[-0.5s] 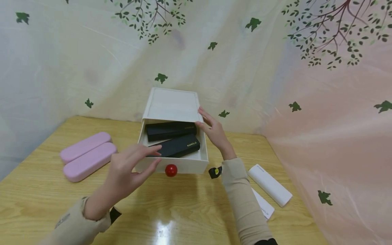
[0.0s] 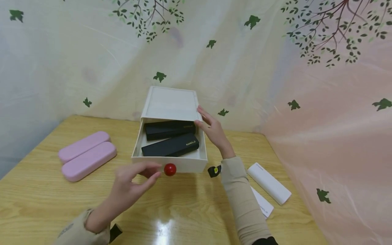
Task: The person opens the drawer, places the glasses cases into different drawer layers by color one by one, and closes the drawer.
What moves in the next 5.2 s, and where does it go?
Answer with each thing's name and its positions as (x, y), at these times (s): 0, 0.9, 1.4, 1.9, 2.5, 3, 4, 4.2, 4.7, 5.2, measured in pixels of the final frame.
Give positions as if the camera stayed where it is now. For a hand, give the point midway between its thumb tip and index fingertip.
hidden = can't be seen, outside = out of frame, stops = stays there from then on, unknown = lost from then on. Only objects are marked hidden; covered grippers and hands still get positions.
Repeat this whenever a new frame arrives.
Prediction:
white drawer with red knob: (170, 153) (170, 153) (170, 152) (171, 151) (171, 143) (171, 138) (172, 131) stops
left hand: (162, 171) (171, 178) (172, 175) (173, 171) (174, 160) (173, 150) (174, 139) (174, 137) stops

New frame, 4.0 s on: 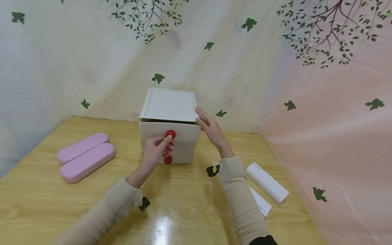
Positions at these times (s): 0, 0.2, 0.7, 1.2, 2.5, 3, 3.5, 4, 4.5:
left hand: (173, 140) (173, 138) (173, 136) (173, 136) (170, 149) (171, 148) (172, 148) (171, 154) (171, 160)

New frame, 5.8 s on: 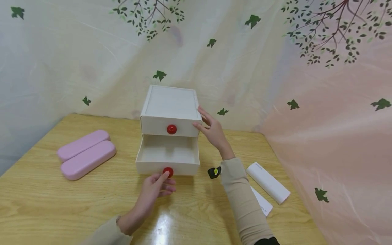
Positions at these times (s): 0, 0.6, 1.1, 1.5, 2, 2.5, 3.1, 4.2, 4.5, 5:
left hand: (171, 175) (170, 182) (169, 185) (169, 187) (171, 188) (163, 189) (146, 192) (118, 156) (113, 152) (106, 149)

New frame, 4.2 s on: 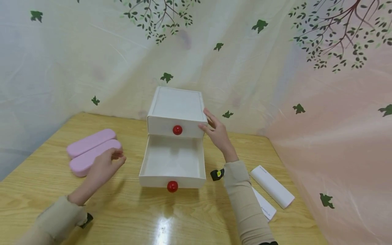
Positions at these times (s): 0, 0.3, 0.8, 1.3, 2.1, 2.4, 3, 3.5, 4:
pink glasses case: (95, 157) (95, 157) (96, 157) (98, 157) (111, 162) (111, 162) (108, 156) (110, 150) (123, 151)
left hand: (125, 155) (120, 151) (113, 148) (106, 149) (118, 159) (117, 159) (115, 154) (115, 149) (127, 150)

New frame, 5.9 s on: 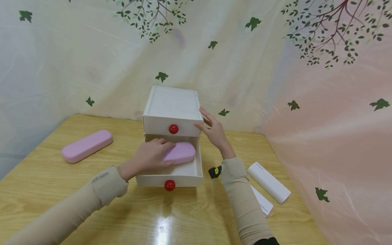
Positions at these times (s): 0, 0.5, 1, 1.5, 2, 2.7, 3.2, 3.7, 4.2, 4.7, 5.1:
pink glasses case: (171, 154) (171, 154) (172, 154) (172, 146) stops
left hand: (176, 155) (174, 155) (169, 156) (168, 148) (168, 147) (163, 144) (146, 138) (118, 137) (107, 137) (97, 137) (95, 141)

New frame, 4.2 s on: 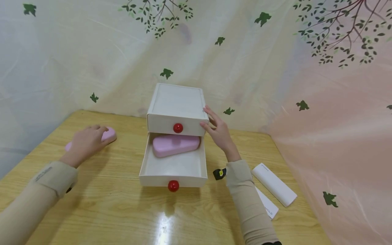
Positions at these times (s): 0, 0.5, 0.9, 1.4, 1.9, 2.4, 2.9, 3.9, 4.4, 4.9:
pink glasses case: (91, 142) (92, 141) (92, 142) (93, 142) (104, 142) (113, 146) (118, 147) (140, 149) (163, 155) (173, 160)
left hand: (111, 134) (101, 134) (100, 137) (99, 138) (107, 139) (115, 145) (120, 148) (144, 152) (169, 158) (180, 163)

